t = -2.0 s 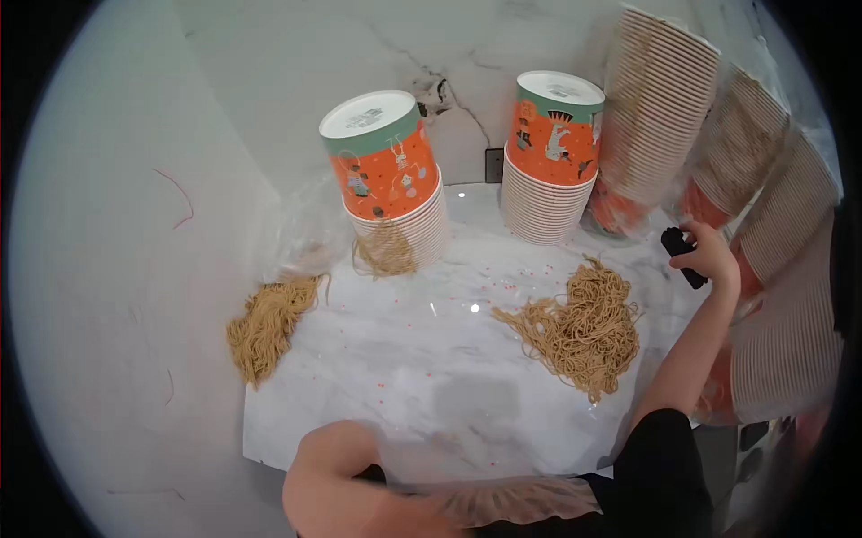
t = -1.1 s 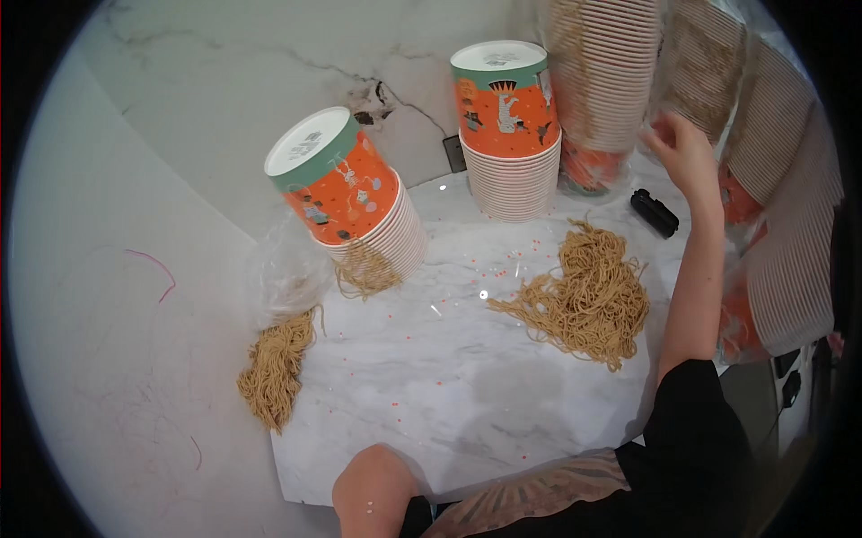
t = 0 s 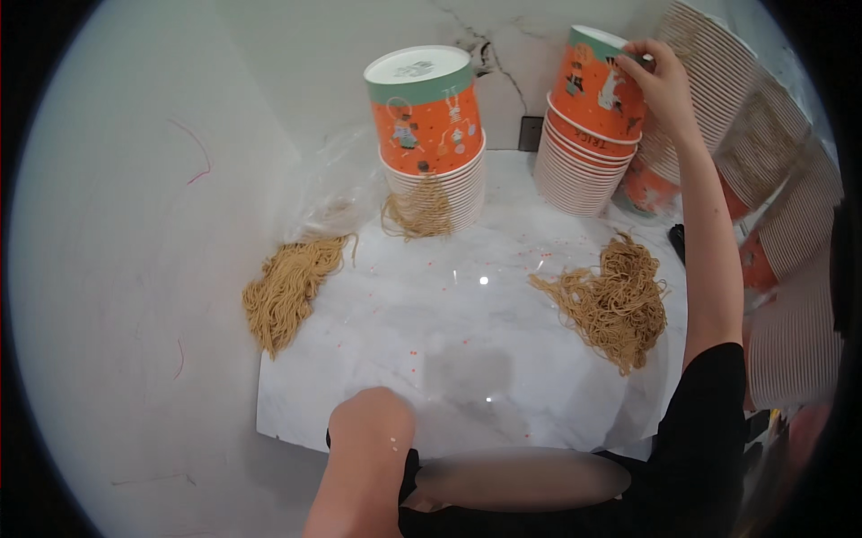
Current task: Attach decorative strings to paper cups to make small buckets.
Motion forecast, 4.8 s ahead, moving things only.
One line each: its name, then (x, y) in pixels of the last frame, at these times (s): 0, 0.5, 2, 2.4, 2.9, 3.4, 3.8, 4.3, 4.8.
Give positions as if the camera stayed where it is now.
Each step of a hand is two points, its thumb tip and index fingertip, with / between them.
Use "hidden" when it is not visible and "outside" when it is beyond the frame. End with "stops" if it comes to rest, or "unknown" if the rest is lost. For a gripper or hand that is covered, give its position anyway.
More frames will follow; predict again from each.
orange Halloween paper cup: (599, 85) (625, 19) (289, 98) (452, 242) (484, 271) (487, 276) (499, 269) (509, 270) (558, 307)
piece of tan twine: hidden hidden hidden hidden hidden hidden hidden (604, 252) (692, 256)
left hand: outside (317, 525)/outside (194, 245)/(189, 219) (413, 295)/(375, 280) (460, 315)/(413, 282) (473, 330)/(426, 293) (473, 325)/(435, 285) (481, 327)/(444, 289) (575, 340)/(572, 280)
right hand: (620, 58)/(627, 49) (727, 60)/(736, 41) (441, 259)/(334, 303) (541, 294)/(549, 283) (559, 286)/(560, 285) (596, 248)/(596, 240) (579, 282)/(576, 271) (618, 245)/(619, 239) (718, 231)/(709, 223)

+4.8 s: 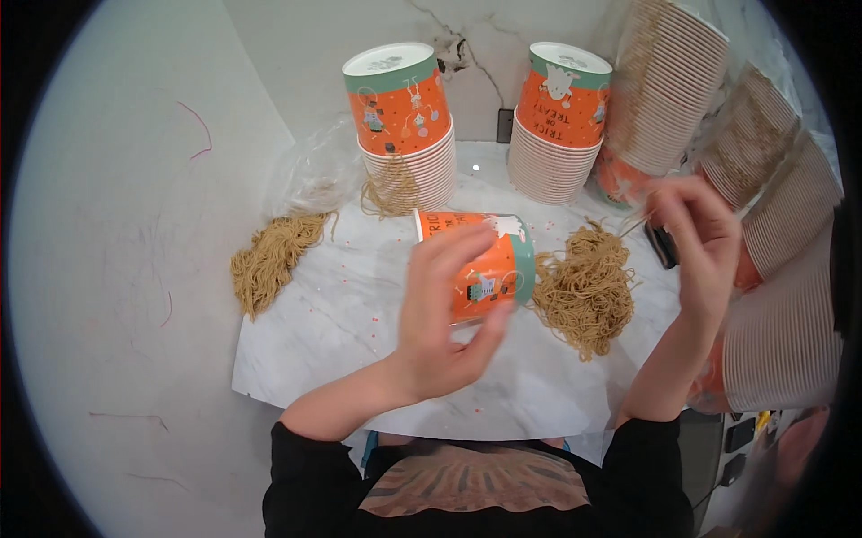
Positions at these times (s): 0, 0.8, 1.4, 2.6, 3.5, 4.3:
piece of tan twine: (633, 225) (540, 232) (538, 213) (501, 263) (478, 250) (485, 198)
left hand: (503, 300)/(486, 234) (474, 248)/(475, 257) (354, 233)/(346, 243) (462, 270)/(470, 263) (409, 243)/(409, 236) (311, 183)/(311, 183)
right hand: (660, 198)/(650, 191) (606, 222)/(591, 226) (686, 188)/(676, 186) (532, 268)/(535, 259) (556, 240)/(537, 238) (657, 209)/(641, 226)

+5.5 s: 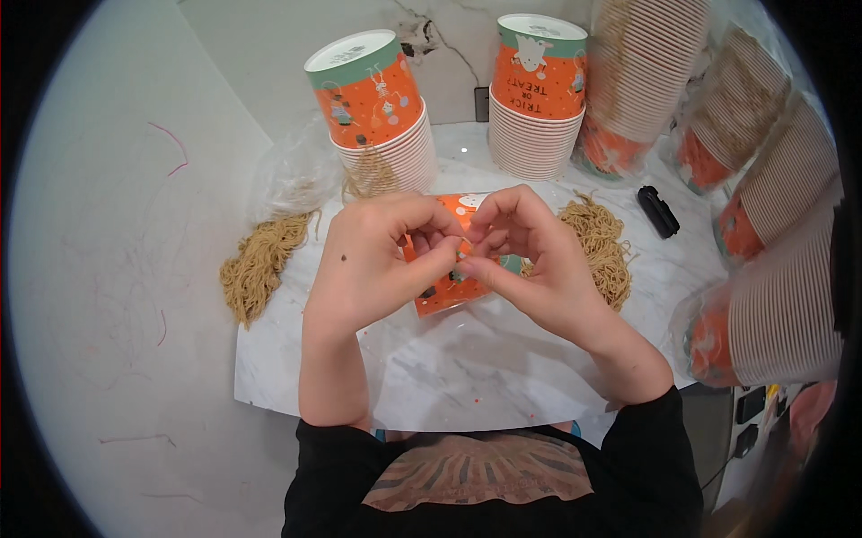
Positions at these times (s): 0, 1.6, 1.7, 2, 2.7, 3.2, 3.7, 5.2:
orange Halloween paper cup: (455, 256) (455, 256) (455, 256) (449, 253) (452, 220) (475, 233) (492, 252) (498, 212)
piece of tan twine: (463, 252) (479, 248) (479, 248) (472, 251) (486, 221) (497, 214) (513, 217) (510, 210)
left hand: (448, 244)/(446, 234) (386, 234)/(377, 230) (386, 236)/(373, 229) (427, 244)/(417, 195) (474, 251)/(455, 162) (490, 220)/(486, 221) (484, 203)/(495, 210) (495, 237)/(498, 169)
right hand: (470, 261)/(478, 229) (493, 255)/(496, 244) (495, 254)/(498, 243) (489, 257)/(497, 250) (500, 227)/(506, 218) (510, 217)/(515, 213) (504, 224)/(508, 218) (524, 216)/(532, 204)

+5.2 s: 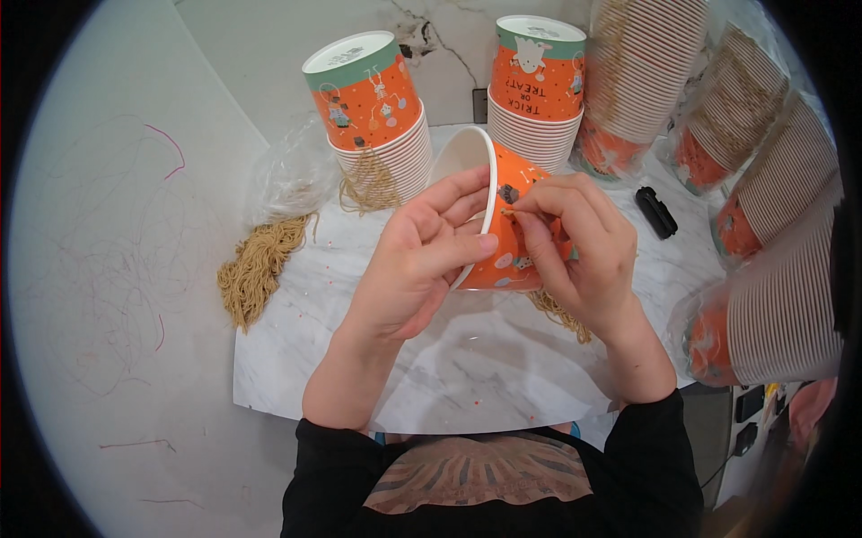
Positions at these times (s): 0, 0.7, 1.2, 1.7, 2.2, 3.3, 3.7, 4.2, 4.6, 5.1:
orange Halloween paper cup: (501, 215) (494, 207) (483, 206) (439, 234) (451, 274) (520, 378) (526, 369) (525, 359) (520, 344) (518, 343)
piece of tan twine: (512, 213) (511, 209) (500, 219) (483, 224) (489, 235) (488, 297) (464, 298) (465, 281) (405, 311) (401, 311)
left hand: (497, 239)/(499, 170) (484, 218)/(498, 167) (487, 224)/(494, 172) (462, 221)/(468, 198) (465, 232)/(470, 191) (488, 294)/(530, 249) (449, 304)/(448, 298) (468, 297)/(475, 245) (461, 269)/(455, 265) (451, 274)/(440, 268)
right hand: (526, 218)/(534, 206) (525, 219)/(533, 203) (516, 229)/(519, 217) (509, 226)/(506, 219) (499, 240)/(491, 217) (510, 310)/(501, 306) (512, 320)/(498, 315) (505, 298)/(493, 291) (504, 271)/(494, 261) (497, 268)/(490, 264)

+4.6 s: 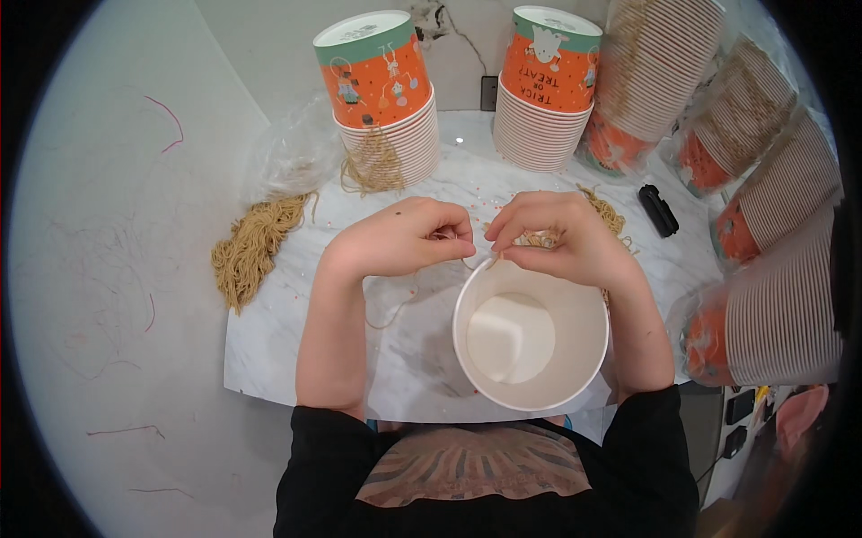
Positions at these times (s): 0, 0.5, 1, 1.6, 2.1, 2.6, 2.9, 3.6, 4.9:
orange Halloween paper cup: (529, 331) (529, 330) (524, 326) (524, 326) (524, 327) (526, 333) (526, 334) (524, 329) (510, 312)
left hand: (467, 253)/(460, 250) (458, 258)/(446, 251) (470, 250)/(460, 241) (475, 247)/(465, 238) (456, 254)/(446, 246) (476, 247)/(466, 243) (476, 245)/(475, 241) (487, 246)/(485, 243) (479, 218)/(477, 212)
right hand: (512, 257)/(503, 246) (505, 253)/(498, 249) (500, 238)/(496, 221) (496, 243)/(490, 219) (504, 235)/(505, 217) (501, 243)/(503, 223) (506, 251)/(506, 234) (504, 262)/(516, 237) (503, 220)/(508, 211)

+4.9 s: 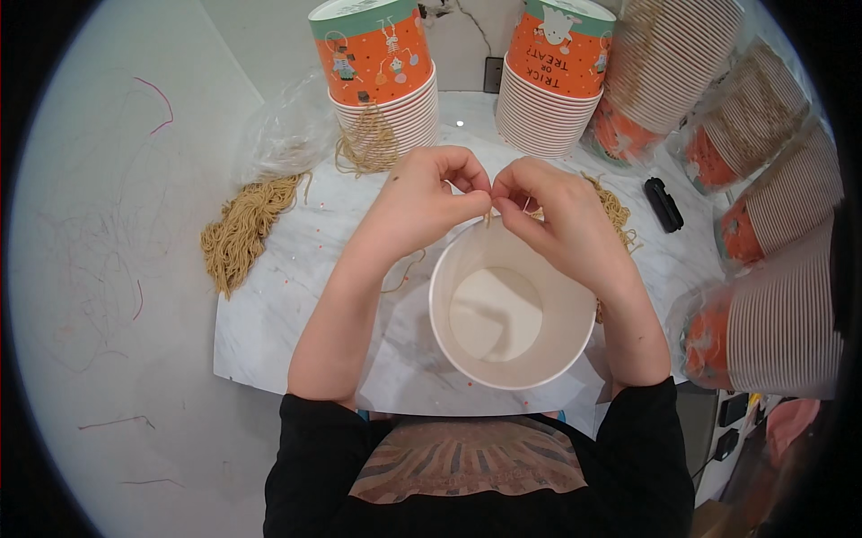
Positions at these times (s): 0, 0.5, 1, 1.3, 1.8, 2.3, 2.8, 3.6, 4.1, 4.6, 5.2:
orange Halloween paper cup: (509, 304) (492, 289) (482, 284) (483, 282) (481, 278) (480, 285) (480, 283) (478, 281) (479, 291) (480, 311) (474, 282)
piece of tan twine: (409, 269) (497, 191) (496, 187) (494, 189) (487, 188) (488, 190) (487, 197) (476, 192) (476, 196) (477, 208) (481, 202)
left hand: (480, 203)/(478, 197) (490, 185)/(490, 178) (489, 177)/(487, 171) (492, 181)/(489, 174) (484, 177)/(480, 167) (469, 189)/(472, 182) (486, 186)/(473, 192) (467, 181)/(461, 186) (459, 185)/(455, 192) (461, 189)/(455, 194) (470, 181)/(466, 187)
right hand: (505, 207)/(511, 197) (513, 186)/(519, 180) (507, 179)/(512, 173) (505, 183)/(512, 180) (500, 186)/(501, 181) (497, 183)/(499, 189) (495, 190)/(496, 189) (492, 197)/(498, 192) (498, 206)/(503, 203) (503, 221)/(503, 220) (490, 175)/(487, 185)

